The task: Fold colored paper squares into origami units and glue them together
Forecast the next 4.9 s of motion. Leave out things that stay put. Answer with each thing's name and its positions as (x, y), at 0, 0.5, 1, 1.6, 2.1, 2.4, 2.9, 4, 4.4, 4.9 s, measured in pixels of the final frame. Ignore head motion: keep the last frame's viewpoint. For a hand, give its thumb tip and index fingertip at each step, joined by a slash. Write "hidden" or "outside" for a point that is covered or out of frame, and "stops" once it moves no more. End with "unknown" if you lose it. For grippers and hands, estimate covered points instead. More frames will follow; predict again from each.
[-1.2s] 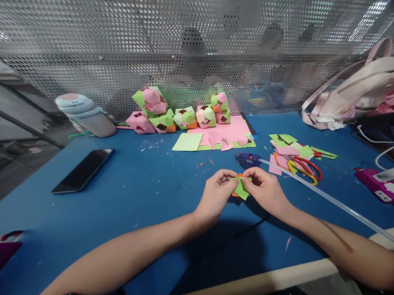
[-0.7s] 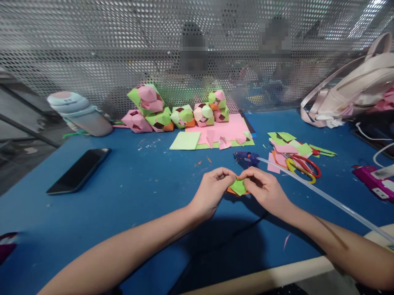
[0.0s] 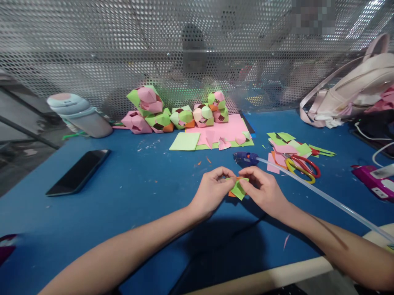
green and orange folded origami unit: (239, 188) (238, 188) (239, 190) (237, 186) (228, 191) (204, 191) (164, 232) (146, 220) (150, 217) (102, 204)
black smartphone: (79, 172) (79, 172) (79, 172) (79, 172) (79, 172) (79, 172) (79, 172) (88, 169) (92, 169) (93, 170)
left hand: (237, 180)/(236, 181) (234, 179)/(234, 181) (238, 181)/(237, 182) (238, 179)/(236, 181) (226, 188)/(226, 187) (199, 191)/(199, 186) (158, 224)/(153, 224) (142, 218)/(135, 214) (147, 215)/(141, 210) (105, 203)/(97, 201)
right hand: (242, 181)/(239, 177) (243, 177)/(238, 178) (243, 180)/(239, 183) (243, 180)/(242, 183) (233, 186)/(229, 188) (220, 174)/(214, 179) (97, 203)/(97, 190) (96, 175)/(98, 158) (101, 166)/(101, 157) (104, 182)/(112, 157)

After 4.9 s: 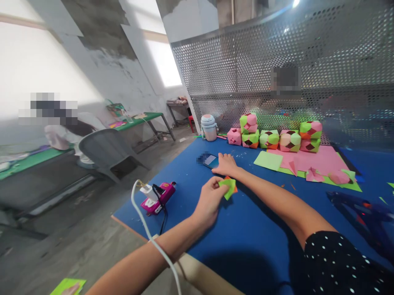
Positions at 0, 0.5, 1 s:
green and orange folded origami unit: (228, 188) (191, 160) (191, 157)
black smartphone: (209, 161) (209, 162) (208, 169)
left hand: (230, 188)/(226, 185) (195, 161)/(192, 159) (195, 157)/(192, 156)
right hand: (212, 171)/(219, 156) (209, 176)/(222, 156) (213, 179)/(213, 167)

